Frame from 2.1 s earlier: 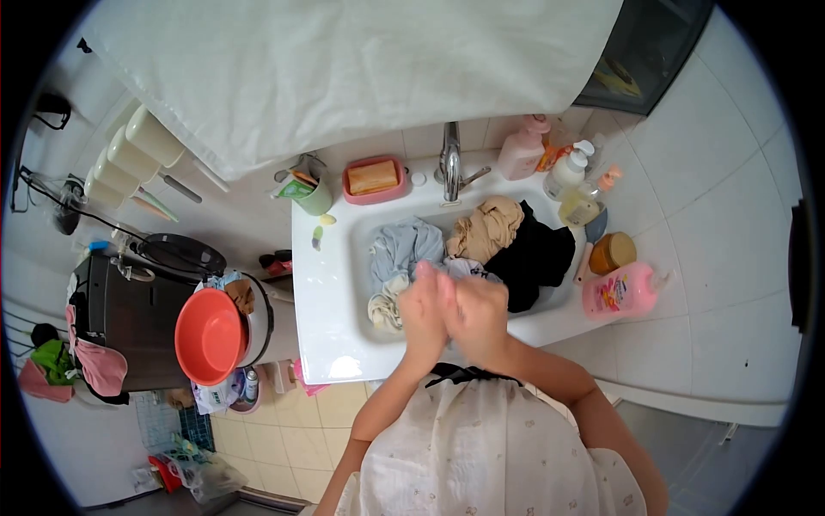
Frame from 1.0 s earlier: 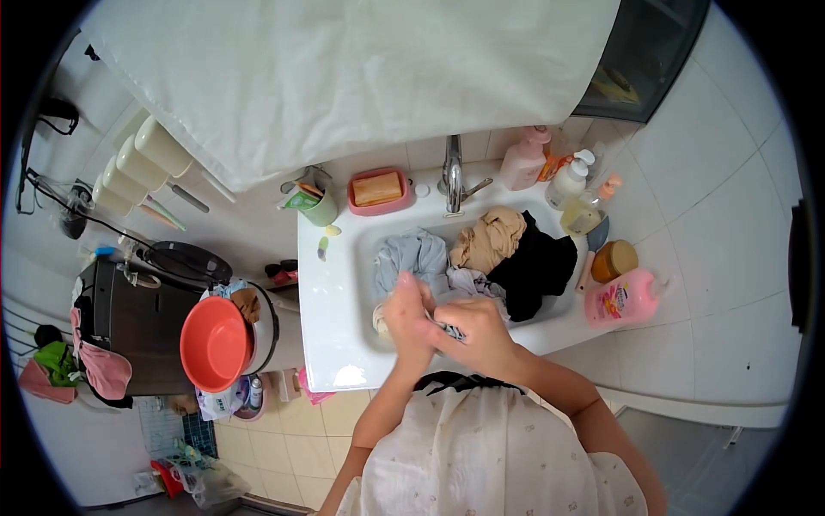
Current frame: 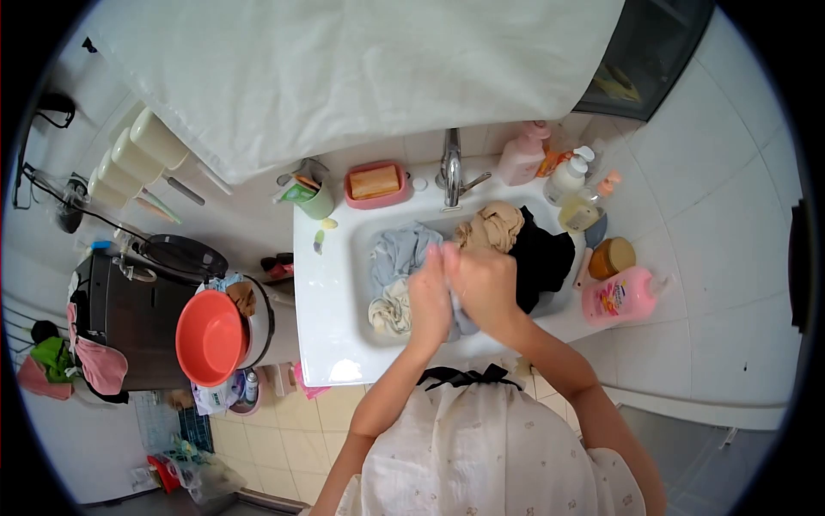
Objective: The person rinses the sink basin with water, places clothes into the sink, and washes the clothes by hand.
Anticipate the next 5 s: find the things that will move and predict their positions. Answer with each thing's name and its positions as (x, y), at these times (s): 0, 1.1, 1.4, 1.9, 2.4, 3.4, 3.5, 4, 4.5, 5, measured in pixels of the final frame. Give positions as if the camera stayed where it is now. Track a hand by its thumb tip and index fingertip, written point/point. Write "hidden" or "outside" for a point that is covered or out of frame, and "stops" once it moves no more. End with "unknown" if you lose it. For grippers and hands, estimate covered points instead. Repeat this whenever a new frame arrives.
light blue garment: (407, 258) (414, 263) (410, 258) (412, 259) (423, 266) (436, 278) (433, 278) (427, 276) (426, 271) (416, 248)
left hand: (430, 250)/(445, 285) (427, 245)/(446, 277) (427, 250)/(440, 287) (433, 253)/(449, 290) (454, 297)/(461, 312) (437, 254)/(434, 256) (437, 249)/(435, 247) (436, 244)/(438, 245) (422, 247)/(423, 250) (409, 249)/(406, 249)
right hand: (435, 272)/(453, 290) (449, 245)/(461, 274) (437, 273)/(453, 290) (452, 250)/(466, 275) (496, 254)/(509, 301) (455, 240)/(459, 242) (453, 240)/(455, 240) (443, 249)/(444, 243) (441, 241)/(440, 236) (442, 237)/(437, 236)

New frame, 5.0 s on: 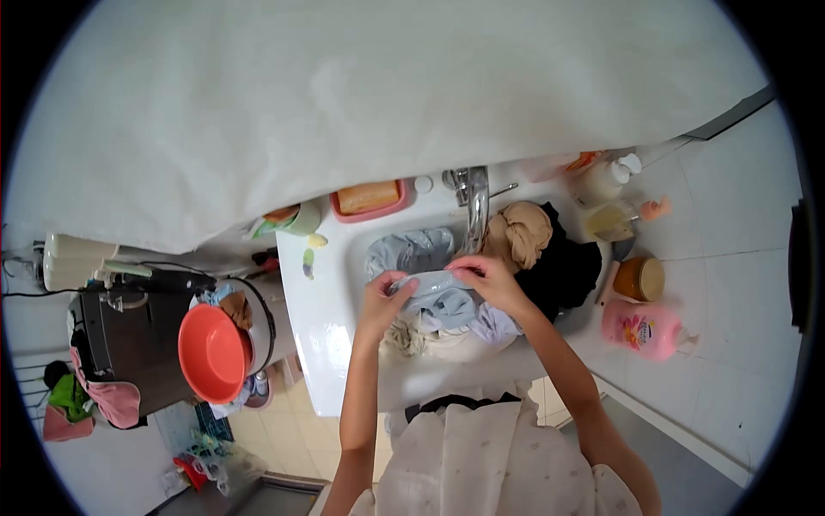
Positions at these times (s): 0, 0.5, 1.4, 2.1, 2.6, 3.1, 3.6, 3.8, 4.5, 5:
light blue garment: (425, 284) (417, 304) (433, 294) (429, 281) (417, 276) (425, 280) (427, 301) (421, 303) (408, 283) (411, 277)
white printed T-shirt: (495, 324) (495, 324) (495, 324) (495, 324) (495, 324) (495, 324) (495, 324) (495, 324) (472, 306) (490, 330)
left hand: (416, 285)/(413, 281) (390, 326)/(390, 323) (420, 256)/(422, 247) (427, 259)/(428, 251) (416, 289)/(407, 269) (418, 262)/(411, 252) (401, 275)/(402, 280) (381, 281)/(384, 285) (413, 282)/(405, 279) (423, 274)/(416, 261)
right hand: (457, 274)/(451, 270) (479, 310)/(466, 295) (455, 258)/(458, 257) (447, 245)/(451, 252) (428, 275)/(432, 246) (436, 249)/(439, 249) (446, 296)/(454, 268) (454, 316)/(461, 270) (454, 309)/(463, 292) (489, 327)/(491, 318)

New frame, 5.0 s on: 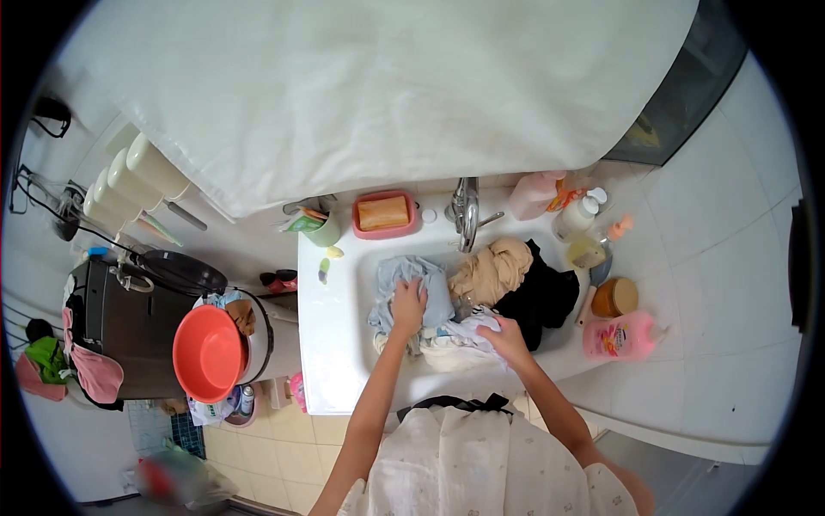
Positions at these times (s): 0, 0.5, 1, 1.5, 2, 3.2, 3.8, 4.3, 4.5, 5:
red plastic basin: (209, 353) (209, 353) (209, 353) (208, 355) (216, 363) (437, 327) (454, 336) (433, 335) (409, 339) (419, 367)
chrome faucet lever: (491, 218) (491, 218) (491, 218) hidden hidden (494, 224) (498, 234) (493, 235) (486, 232) (492, 223)
left hand: (422, 290)/(417, 279) (439, 327)/(429, 304) (336, 394)/(341, 386) (238, 383)/(241, 383) (229, 401)/(231, 398) (399, 405)/(411, 401) (410, 413)/(421, 408) (408, 422)/(406, 409) (397, 429)/(393, 415) (374, 450)/(386, 441)
right hand: (477, 329)/(480, 324) (448, 350)/(455, 326) (406, 340)/(409, 332) (259, 419)/(254, 414) (286, 412)/(284, 410) (495, 224)/(496, 219) (502, 241)/(495, 233) (502, 235)/(498, 228) (499, 227)/(498, 220) (476, 269)/(464, 260)

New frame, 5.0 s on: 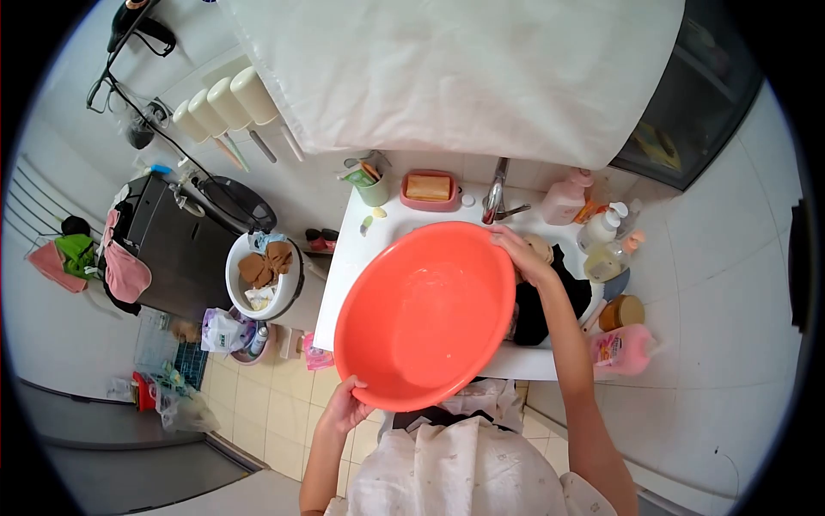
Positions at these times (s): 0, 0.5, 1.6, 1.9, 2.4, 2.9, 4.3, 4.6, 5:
light blue garment: (441, 257) (441, 257) (441, 257) (441, 257) (441, 257) (441, 257) (441, 257) (434, 252) (442, 236)
red plastic basin: (424, 316) (361, 316) (363, 303) (375, 282) (394, 263) (335, 290) (245, 284) stops
left hand: (361, 378)/(374, 375) (295, 362)/(291, 345) (281, 305)/(271, 270) (334, 246)/(312, 207) (454, 230)/(427, 180) (297, 297)/(262, 258) (299, 286)/(302, 281) (407, 289)/(408, 266) (413, 303)/(409, 277)
right hand: (492, 238)/(486, 233) (454, 306)/(447, 294) (455, 302)/(453, 295) (429, 312)/(420, 308) (393, 320)/(382, 315) (394, 304)/(395, 298) (397, 292)/(405, 272) (424, 287)/(439, 258) (460, 303)/(468, 281)

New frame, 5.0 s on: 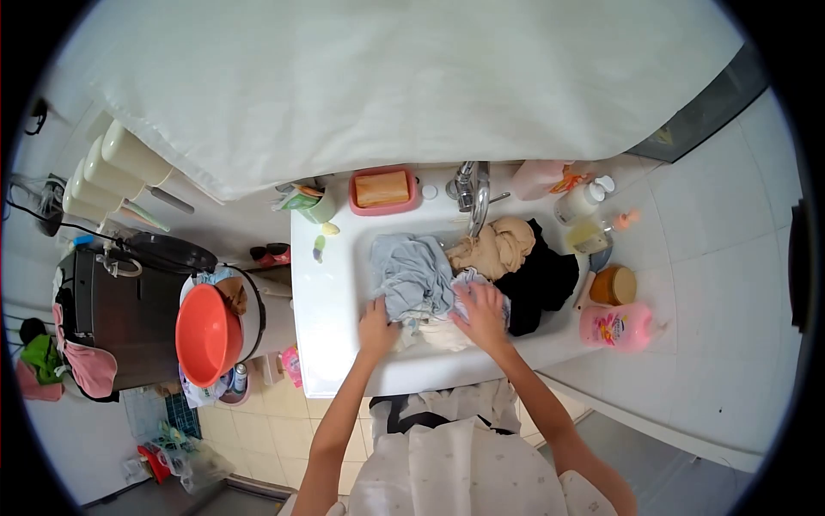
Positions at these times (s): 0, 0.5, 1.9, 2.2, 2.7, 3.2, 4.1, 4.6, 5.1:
white printed T-shirt: (477, 298) (476, 288) (461, 280) (440, 276) (422, 290) (432, 307) (421, 258) (427, 287) (437, 305)
left hand: (396, 323)/(383, 296) (418, 305)/(416, 270) (432, 275)/(429, 255) (418, 291)/(416, 277) (426, 340)/(434, 323) (453, 296)/(453, 281) (385, 298)/(374, 285) (389, 307)/(363, 287) (398, 296)/(397, 280)
right hand: (449, 317)/(453, 291) (445, 292)/(451, 272) (496, 281)/(488, 247) (466, 276)/(457, 254) (460, 322)/(461, 292) (442, 339)/(436, 315) (482, 301)/(473, 284) (465, 291)/(467, 273) (473, 295)/(476, 285)

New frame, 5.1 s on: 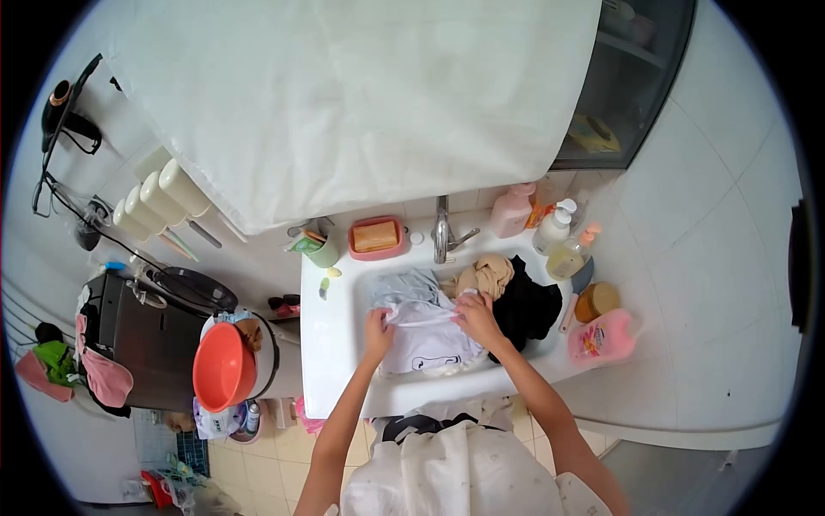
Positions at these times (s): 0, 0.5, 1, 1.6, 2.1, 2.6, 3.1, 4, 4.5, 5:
white printed T-shirt: (427, 335) (429, 341) (425, 349) (427, 336) (428, 345) (435, 355) (431, 353) (422, 334) (439, 308) (436, 343)
left hand: (390, 326)/(388, 312) (393, 388)/(404, 381) (396, 340)/(387, 321) (387, 341)/(381, 329) (380, 355)/(377, 342) (396, 379)/(401, 356) (390, 354)/(388, 340) (349, 327)/(345, 316) (345, 277)/(335, 261) (388, 375)/(391, 367)
right hand: (455, 321)/(457, 313) (459, 372)/(463, 368) (438, 333)/(445, 314) (460, 294)/(461, 283) (464, 328)/(463, 317) (473, 355)/(464, 345) (476, 335)/(475, 323) (497, 283)/(497, 278) (525, 208)/(523, 213) (485, 373)/(477, 331)

